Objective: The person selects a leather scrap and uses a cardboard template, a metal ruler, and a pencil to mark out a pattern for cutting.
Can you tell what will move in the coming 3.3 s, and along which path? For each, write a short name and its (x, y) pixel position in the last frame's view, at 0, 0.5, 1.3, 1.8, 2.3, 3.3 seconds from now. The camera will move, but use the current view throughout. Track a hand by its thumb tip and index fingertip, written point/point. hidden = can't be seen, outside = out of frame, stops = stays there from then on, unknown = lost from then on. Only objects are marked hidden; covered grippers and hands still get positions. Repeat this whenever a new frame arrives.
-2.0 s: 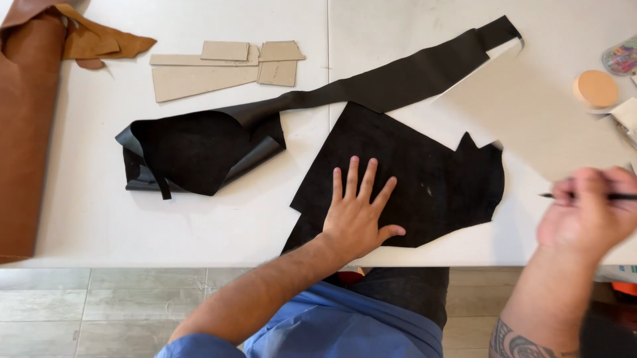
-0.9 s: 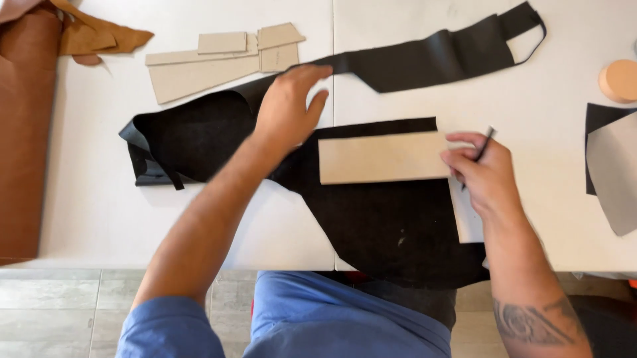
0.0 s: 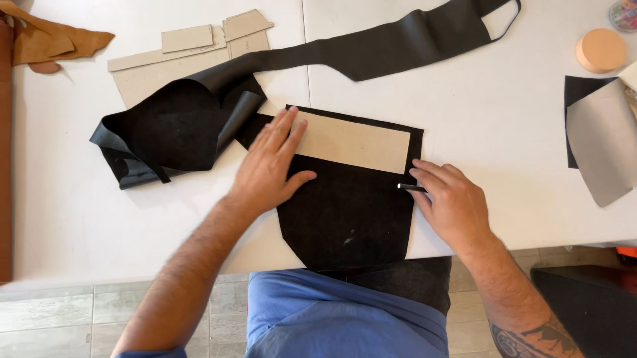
flat black leather piece: (343, 191) (368, 181) (345, 179) (333, 159) stops
rectangular cardboard template: (350, 142) (406, 138) (409, 164) stops
black pencil with white end: (414, 188) (467, 179) (470, 223) (426, 247) (428, 242) (429, 237)
left hand: (319, 177)/(303, 120) (368, 155)/(372, 109) (387, 197)/(414, 150) (424, 209)/(426, 140) (404, 174)/(405, 136) (401, 217)/(416, 151)
right hand: (412, 186)/(411, 174) (462, 180)/(465, 169) (461, 206)/(463, 205) (428, 228)/(431, 217) (431, 221)/(433, 215) (430, 220)/(434, 214)

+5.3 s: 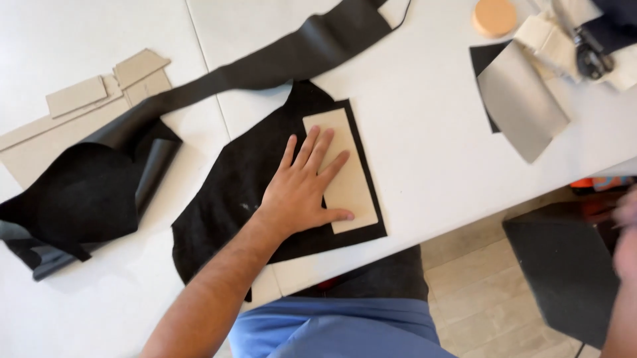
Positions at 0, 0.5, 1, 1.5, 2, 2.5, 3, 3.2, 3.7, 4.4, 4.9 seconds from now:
black pencil with white end: hidden (426, 323) (407, 319) (414, 331) (423, 330) stops
metal ruler: hidden (364, 213) (359, 225) (362, 223) stops
left hand: (357, 219)/(348, 152) (354, 215)/(333, 146) (353, 217)/(334, 143) (356, 217)/(343, 146) (324, 210)/(338, 155) (324, 211)/(339, 159) (327, 211)/(341, 159) (327, 211)/(341, 158) (327, 212)/(340, 158) (367, 207)/(342, 163) (368, 204)/(352, 153)
right hand: (619, 210)/(602, 217) (399, 320)/(396, 331) (384, 313)/(374, 292) (386, 313)/(388, 275) (395, 312)/(395, 276) stops

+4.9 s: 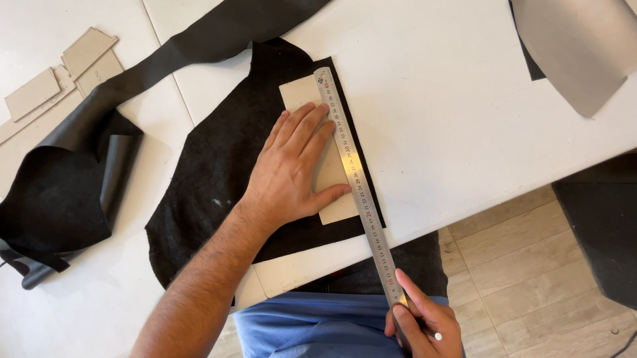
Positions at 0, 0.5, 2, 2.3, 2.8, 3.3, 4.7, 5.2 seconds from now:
black pencil with white end: (432, 333) (431, 334) (430, 337) (432, 336) (428, 337) (427, 337) (428, 336) (453, 343)
left hand: (355, 188)/(333, 125) (354, 187)/(334, 127) (370, 200)/(335, 127) stops
right hand: (399, 309)/(399, 269) (398, 310)/(397, 271) (396, 310)/(398, 271) (398, 309)/(399, 269) (396, 309)/(397, 270) (397, 310)/(397, 270) (397, 311)/(398, 270) (434, 304)/(421, 270)

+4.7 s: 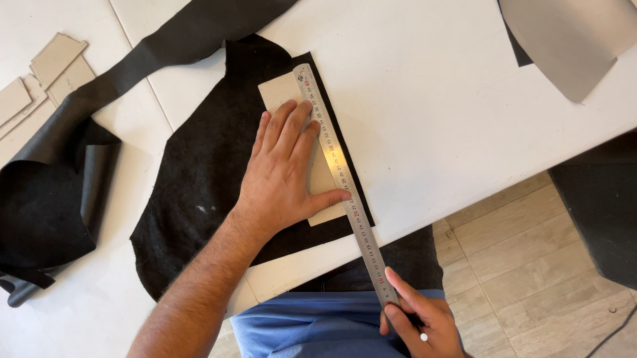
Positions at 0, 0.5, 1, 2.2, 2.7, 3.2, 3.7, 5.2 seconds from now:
black pencil with white end: (421, 333) (445, 341) (433, 262) (409, 255) stops
right hand: (390, 309)/(389, 268) (425, 302)/(412, 268) (403, 239)/(400, 231) (384, 229)/(383, 227) stops

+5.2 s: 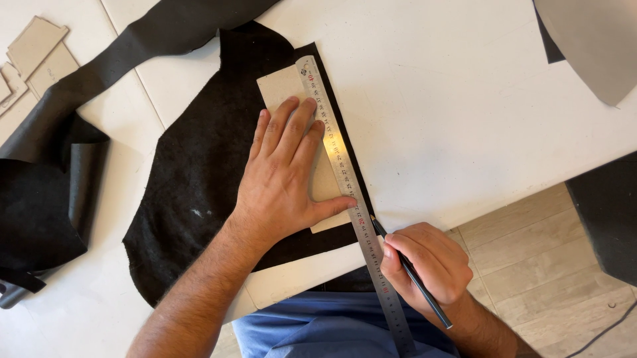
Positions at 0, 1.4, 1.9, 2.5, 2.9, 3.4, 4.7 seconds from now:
black pencil with white end: (412, 272) (438, 249) (443, 237) (432, 243) (428, 243) (405, 219) (381, 191)
right hand: (390, 242)/(389, 239) (405, 220)/(409, 215) (410, 211)/(408, 204) (393, 223)/(390, 219) (388, 228)/(386, 222) (371, 216)/(377, 219) (363, 209)/(368, 209)

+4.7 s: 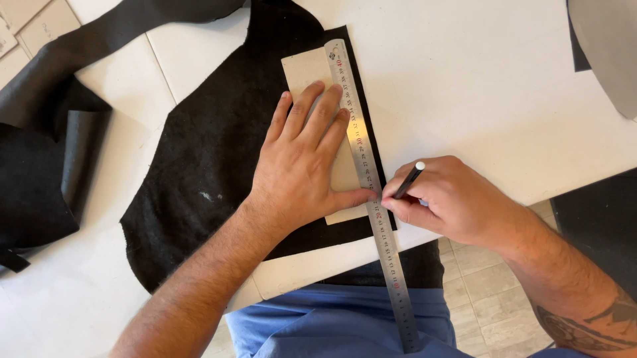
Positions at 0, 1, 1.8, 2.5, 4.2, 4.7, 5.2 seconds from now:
black pencil with white end: (404, 186) (416, 179) (389, 111) (377, 64) (350, 42) (367, 50) (392, 108)
right hand: (385, 203)/(387, 204) (387, 196)/(395, 204) (371, 143)/(369, 144) (358, 101)/(358, 104) (349, 26)/(361, 43) (355, 70)/(356, 78) (370, 142)/(368, 141)

